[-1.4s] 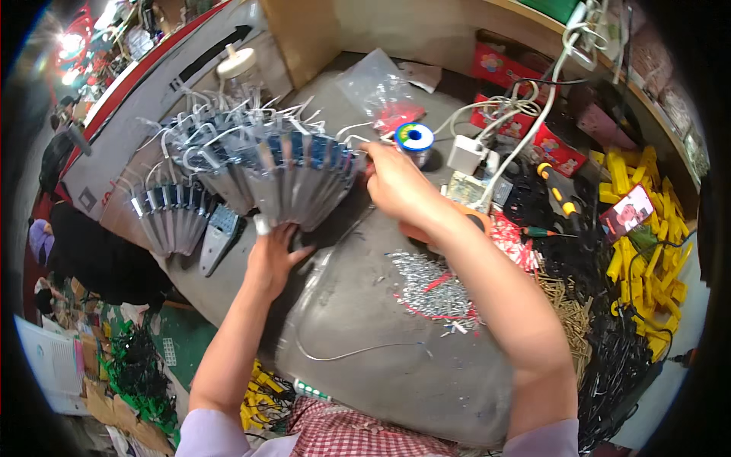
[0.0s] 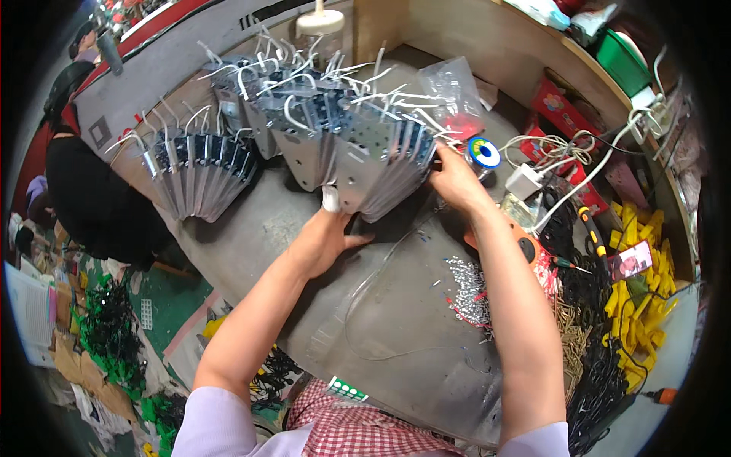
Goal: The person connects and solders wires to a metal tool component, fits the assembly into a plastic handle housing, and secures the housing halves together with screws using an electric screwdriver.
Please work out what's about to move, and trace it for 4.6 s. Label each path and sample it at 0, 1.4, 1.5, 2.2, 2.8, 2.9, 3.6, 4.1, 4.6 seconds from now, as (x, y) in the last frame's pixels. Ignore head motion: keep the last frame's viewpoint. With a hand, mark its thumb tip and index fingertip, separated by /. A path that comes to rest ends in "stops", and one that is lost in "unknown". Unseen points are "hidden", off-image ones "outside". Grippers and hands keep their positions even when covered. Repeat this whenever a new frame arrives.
stack of metal heating plates: (380, 160) (338, 141) stops
smartphone in red case: (629, 262) (629, 262) (629, 262) (653, 289) (389, 244) (392, 241) (382, 241) (381, 242) (396, 225)
drink bottle with white lid: (321, 43) (321, 43) (321, 43) (321, 43) (321, 43) (321, 43) (421, 64) (426, 46) (426, 46)
clear plastic bag with red parts: (452, 98) (452, 98) (452, 98) (452, 98) (452, 98) (452, 98) (452, 98) (492, 101) (497, 62)
left hand: (334, 192)/(360, 180) (179, 256)/(189, 243) (185, 262)/(186, 250) (440, 179)/(438, 165) (352, 220)/(379, 214) (353, 224)/(377, 218) (343, 233)/(362, 227) (346, 232)/(366, 227) (359, 237)/(376, 226)
right hand: (432, 173)/(422, 143) (639, 294)/(637, 286) (646, 277)/(647, 269) (686, 296)/(686, 287) (368, 50)/(371, 38) (334, 47)/(355, 5) (419, 50)/(444, 23) (476, 135)/(476, 125) (425, 191)/(422, 184)

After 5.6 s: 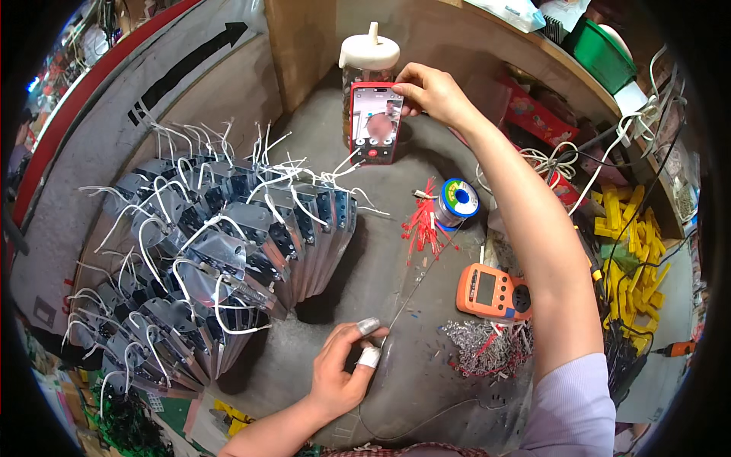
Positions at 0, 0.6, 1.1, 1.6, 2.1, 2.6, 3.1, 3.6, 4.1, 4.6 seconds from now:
metal heating plate with white wires: hidden hidden hidden hidden (435, 431) (431, 434) (431, 434) (426, 427) (422, 428) (467, 427)
black ring gasket: hidden hidden hidden hidden hidden (538, 388) (534, 389) (531, 390) (520, 411) (499, 419)
strand of solder wire: (383, 340) (382, 340) (378, 375) (378, 375) (378, 375) (386, 380) (346, 326) (363, 375) stops
left hand: (368, 351)/(370, 325) (371, 350)/(375, 325) (332, 336)/(311, 320) (268, 278)/(224, 266) (398, 450)/(411, 440) (363, 414)/(380, 403) (344, 370)/(363, 358) (465, 440)/(487, 419) (467, 430)/(477, 425) (470, 433)/(494, 410)
right hand: (394, 88)/(397, 89) (395, 86)/(396, 88) (441, 99)/(440, 95) (499, 439)/(492, 424) (568, 310)/(573, 305) (516, 409)/(525, 401) (507, 375)/(511, 369) (523, 401)/(533, 381) (511, 423)/(526, 403) (485, 433)/(517, 398)

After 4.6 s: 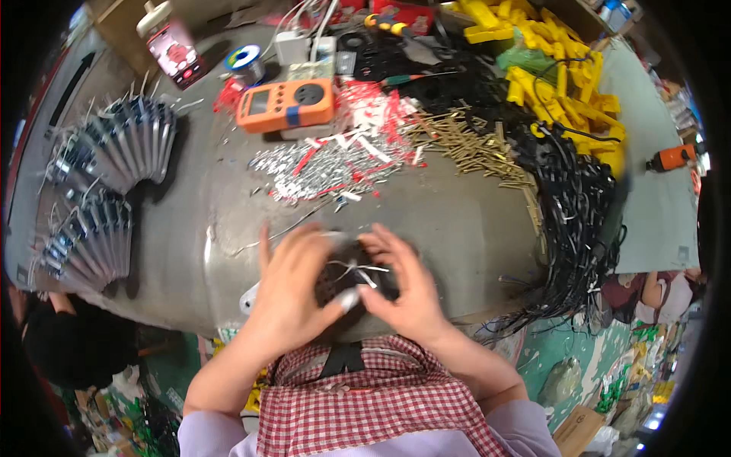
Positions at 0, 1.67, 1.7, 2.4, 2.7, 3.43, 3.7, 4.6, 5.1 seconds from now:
metal heating plate with white wires: (320, 280) (328, 286) (328, 286) (328, 286) (328, 286) (328, 286) (328, 286) (328, 286) (304, 296)
black ring gasket: (371, 265) (363, 284) stops
yellow plastic handle housing: hidden (293, 219) (294, 216) (312, 212) (312, 212) (308, 210) (305, 204) (323, 208) (384, 282)
long brass screw: hidden hidden hidden (375, 218) (373, 223) (364, 211) (352, 208) hidden hidden
long brass screw: hidden hidden hidden hidden (422, 213) (394, 212) (385, 211) hidden hidden
left hand: (340, 293)/(338, 245) (267, 240)/(265, 214) (270, 239)/(267, 212) (297, 242)/(284, 201) (291, 244)/(283, 196) (312, 258)/(268, 205) (308, 241)/(269, 198) (320, 231)/(306, 184) (384, 306)/(383, 266)
right hand: (360, 290)/(378, 226) (455, 172)/(455, 161) (456, 172)/(456, 161) (388, 221)/(383, 208) (388, 227)/(385, 212) (364, 216)/(361, 198) (376, 218)/(375, 201) (392, 220)/(360, 185) (419, 308)/(406, 289)

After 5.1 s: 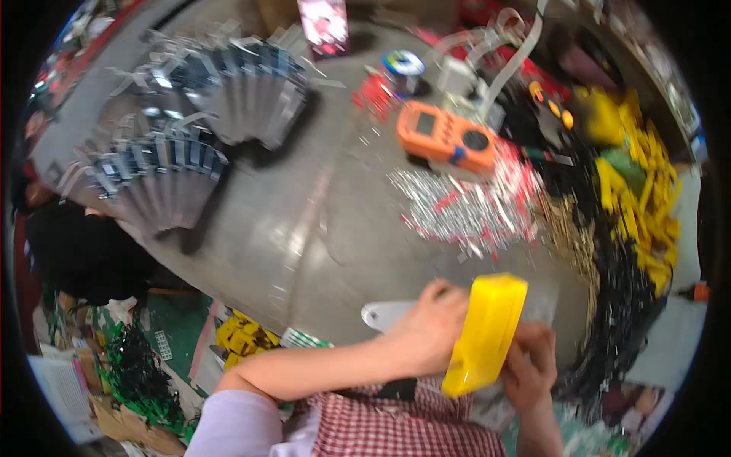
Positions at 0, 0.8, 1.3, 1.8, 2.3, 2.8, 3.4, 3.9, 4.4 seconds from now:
metal heating plate with white wires: (394, 318) (394, 314) (392, 313) (397, 313) (389, 316) (396, 316) (409, 322) stops
yellow plastic handle housing: (485, 334) (500, 313) (498, 313) (492, 324) stops
dark electric screwdriver: hidden hidden hidden (644, 323) (609, 313) (573, 343) (565, 334) stops
left hand: (464, 351)/(480, 317) (448, 353)/(478, 299) (454, 350)/(475, 297) (441, 347)/(462, 302) (441, 359)/(469, 310) (433, 356)/(462, 307) (381, 180)/(386, 169) (353, 219)/(383, 186) (349, 162)/(363, 149)
right hand: (497, 362)/(502, 345) (530, 347)/(533, 315) (514, 342)/(514, 313) (632, 329)/(650, 327) (628, 318)/(628, 294) (615, 334)/(611, 307) (599, 332)/(597, 302) unknown

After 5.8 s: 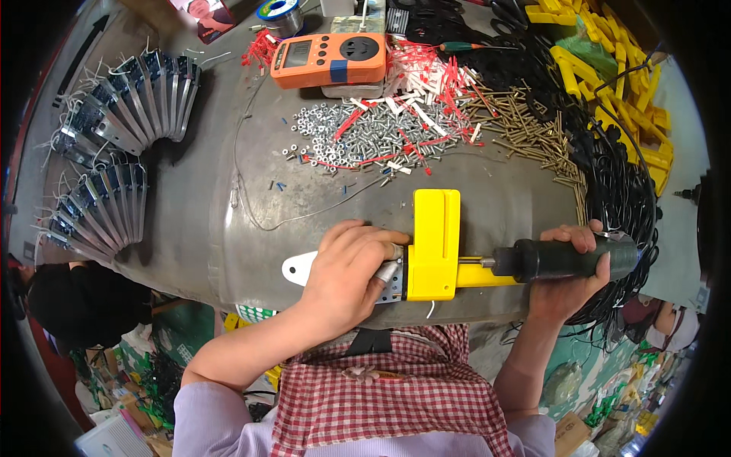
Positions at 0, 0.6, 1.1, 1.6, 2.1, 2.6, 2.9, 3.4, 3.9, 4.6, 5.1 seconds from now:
metal heating plate with white wires: (343, 273) (363, 254) (364, 251) (357, 257) (352, 248) (345, 252) (346, 251) (354, 260) (352, 266) (342, 289) (342, 289)
black ring gasket: (405, 274) (407, 253) (418, 253) (415, 257) (405, 258) (398, 259) (397, 260) (377, 265) (379, 272) (388, 273) (388, 273)
yellow plastic handle housing: (440, 256) (443, 240) (451, 238) (449, 240) (441, 241) (435, 244) (434, 246) (431, 258) (430, 270) (410, 311) (410, 311)
dark electric screwdriver: (562, 258) (580, 272) (570, 289) (570, 287) (566, 284) (560, 286) (564, 288) (669, 236) (658, 231) stops
black power cord: hidden hidden hidden hidden hidden hidden hidden hidden hidden (680, 198) (570, 216)
left hand: (377, 271)/(392, 252) (401, 270)/(391, 210) (408, 273)/(406, 212) (276, 178)/(288, 165) (376, 286)/(377, 280) (375, 290)/(381, 273) (378, 291)/(387, 279) (363, 286)/(361, 246) (349, 290)/(362, 262) (450, 367)/(499, 330) (404, 128)/(417, 118)
right hand: (607, 256)/(599, 224) (616, 265)/(610, 224) (605, 279)/(600, 240) (602, 273)/(597, 235) (603, 274)/(595, 239) (602, 279)/(592, 244) (601, 282)/(595, 249) (674, 206)/(661, 212) (627, 212)/(629, 212) (687, 213)/(680, 182) (467, 204)/(455, 195)

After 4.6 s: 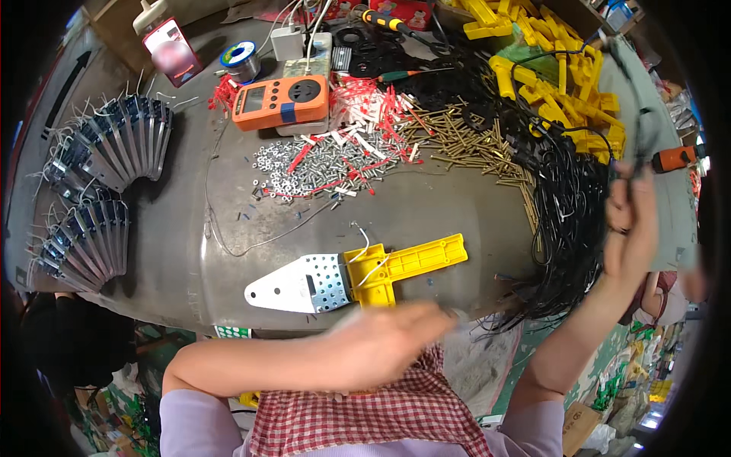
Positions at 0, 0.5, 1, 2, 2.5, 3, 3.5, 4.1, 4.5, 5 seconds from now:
black power cord: (630, 171) (517, 213) (484, 229) (481, 225) (480, 227) (490, 239) (493, 258) (485, 241) (491, 235) (481, 238)
white insulating sleeve: hidden hidden hidden (338, 221) (372, 246) (385, 232) (396, 234) (376, 259) (388, 267) (377, 235)
white insulating sleeve: hidden hidden hidden hidden hidden hidden hidden (348, 223) (364, 235) (375, 231)
left hand: (417, 365)/(458, 324) (357, 155)/(368, 145) (345, 202)/(352, 189) (356, 231)/(346, 207) (365, 254)/(366, 245) (360, 203)/(366, 184) (342, 186)/(345, 172) (348, 231)/(343, 209) (350, 246)/(356, 230) (340, 255)/(343, 228)
right hand: (639, 182)/(630, 157) (417, 216)/(406, 210) (390, 234)/(382, 224) (388, 238)/(392, 224) (400, 260)/(397, 187) (403, 237)/(384, 215) (408, 219)/(398, 212) (385, 243)/(385, 226) (386, 245)/(385, 234) (380, 242)/(375, 212)

